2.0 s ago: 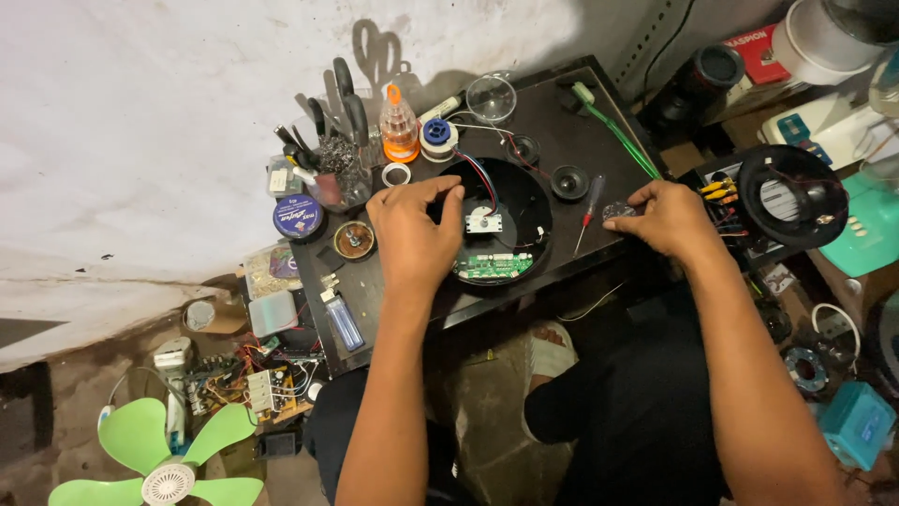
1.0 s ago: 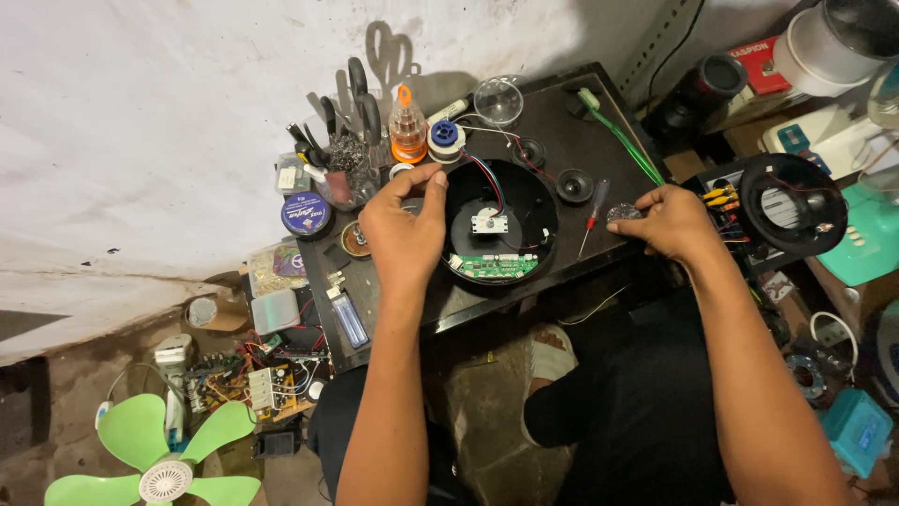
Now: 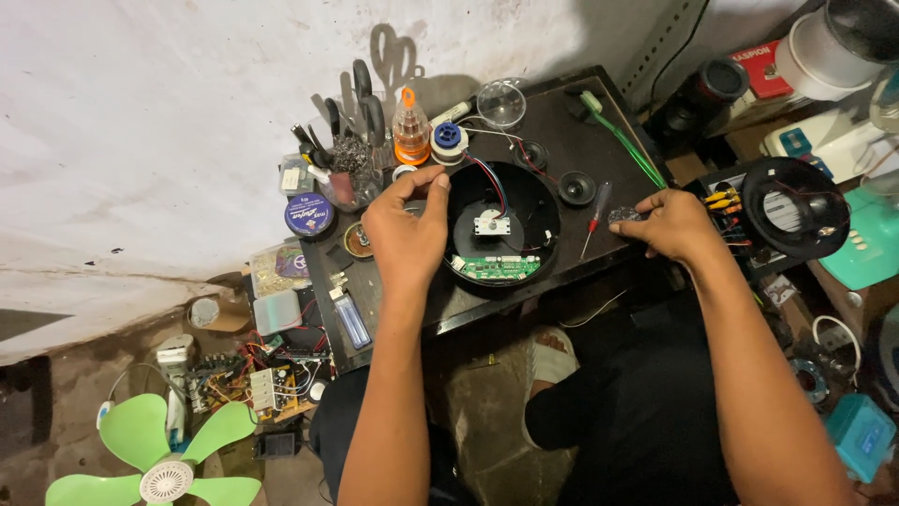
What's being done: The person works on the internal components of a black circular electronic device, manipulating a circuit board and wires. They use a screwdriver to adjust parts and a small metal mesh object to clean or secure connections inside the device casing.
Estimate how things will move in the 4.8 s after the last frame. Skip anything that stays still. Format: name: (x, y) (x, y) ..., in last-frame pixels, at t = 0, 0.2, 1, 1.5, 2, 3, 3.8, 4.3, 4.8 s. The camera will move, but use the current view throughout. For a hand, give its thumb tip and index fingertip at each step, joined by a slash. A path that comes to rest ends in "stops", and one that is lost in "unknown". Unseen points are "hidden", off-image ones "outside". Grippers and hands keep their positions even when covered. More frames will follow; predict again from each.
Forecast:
small clear textured disc: (625, 219) (624, 219) (621, 215) hidden hidden (465, 186) (464, 200) (451, 195) (449, 194)
left hand: (438, 179)/(441, 169) (438, 179)/(441, 170) (443, 181)/(445, 171) (627, 214)/(636, 188) (626, 208)/(625, 201) (454, 186)/(454, 166) (452, 196)/(454, 180) (439, 191)/(441, 175) (437, 190)/(438, 172)
right hand: (619, 232)/(641, 215) (619, 230)/(640, 215) (618, 226)/(638, 204) (627, 223)/(636, 199) (632, 225)/(638, 200) (506, 201)/(523, 187) (500, 174)/(499, 160) (517, 160)/(507, 149) (494, 167)/(485, 165)

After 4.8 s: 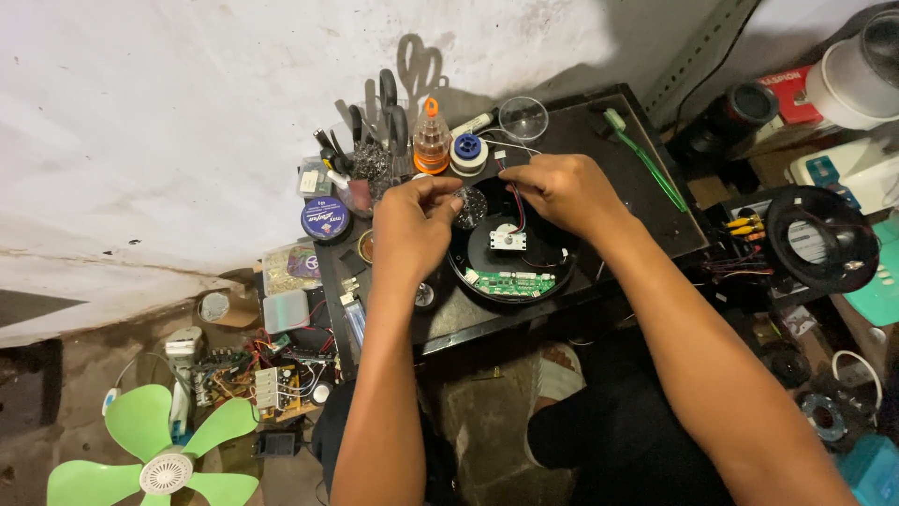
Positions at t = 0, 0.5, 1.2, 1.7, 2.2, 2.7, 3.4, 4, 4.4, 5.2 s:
small clear textured disc: (468, 207) (479, 210) (510, 235) (513, 237) (512, 235) (512, 236) (521, 182) (527, 176) (545, 187) (655, 176)
left hand: (455, 202)/(458, 184) (469, 206)/(471, 188) (497, 228)/(502, 214) (499, 229)/(502, 216) (497, 228)/(499, 216) (497, 226)/(501, 215) (499, 183)/(502, 158) (508, 182)/(504, 152) (530, 190)/(522, 159) (459, 212)/(432, 189)
right hand: (514, 182)/(505, 179) (522, 186)/(509, 184) (540, 189)/(531, 185) (544, 191)/(535, 185) (543, 193)/(532, 184) (544, 196)/(533, 181) (648, 200)/(640, 205) (638, 160)/(632, 146) (555, 186)/(536, 171) (663, 190)/(669, 178)

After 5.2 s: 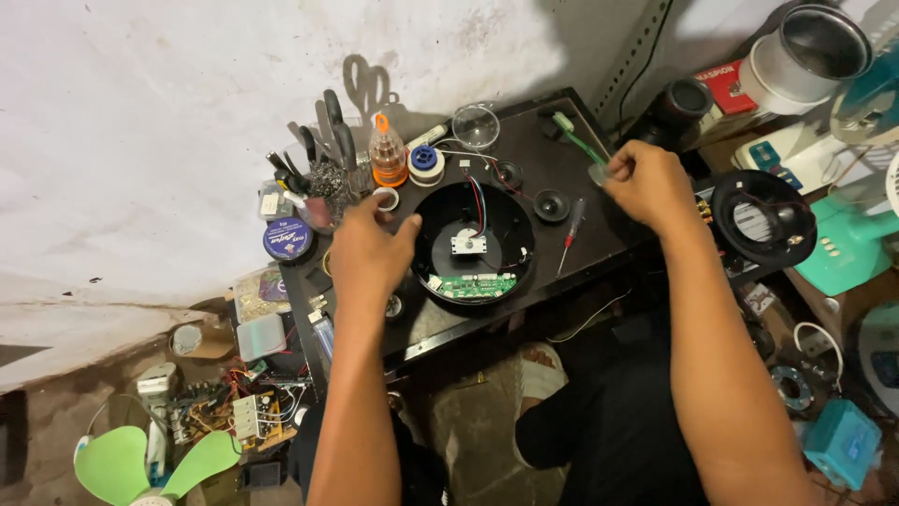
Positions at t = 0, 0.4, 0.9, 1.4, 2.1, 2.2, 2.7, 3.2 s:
round black device casing with circuit board and wires: (472, 245) (470, 245) (467, 253) (470, 248) (485, 226) (483, 228) (469, 238) (483, 246)
small clear textured disc: (601, 173) (602, 219) (603, 227) hidden hidden hidden hidden hidden
left hand: (415, 222)/(388, 202) (425, 243)/(406, 229) (413, 234)/(404, 223) (414, 223)/(417, 210) (415, 221)/(419, 216) (408, 233)/(414, 222) (409, 212)/(416, 199) (428, 214)/(438, 208)
right hand: (611, 185)/(615, 173) (608, 224)/(607, 226) (580, 190)/(582, 184) (511, 226)/(507, 200) (528, 183)/(515, 187) (529, 187)/(514, 189) (525, 199)/(529, 156) (519, 192)/(513, 183)

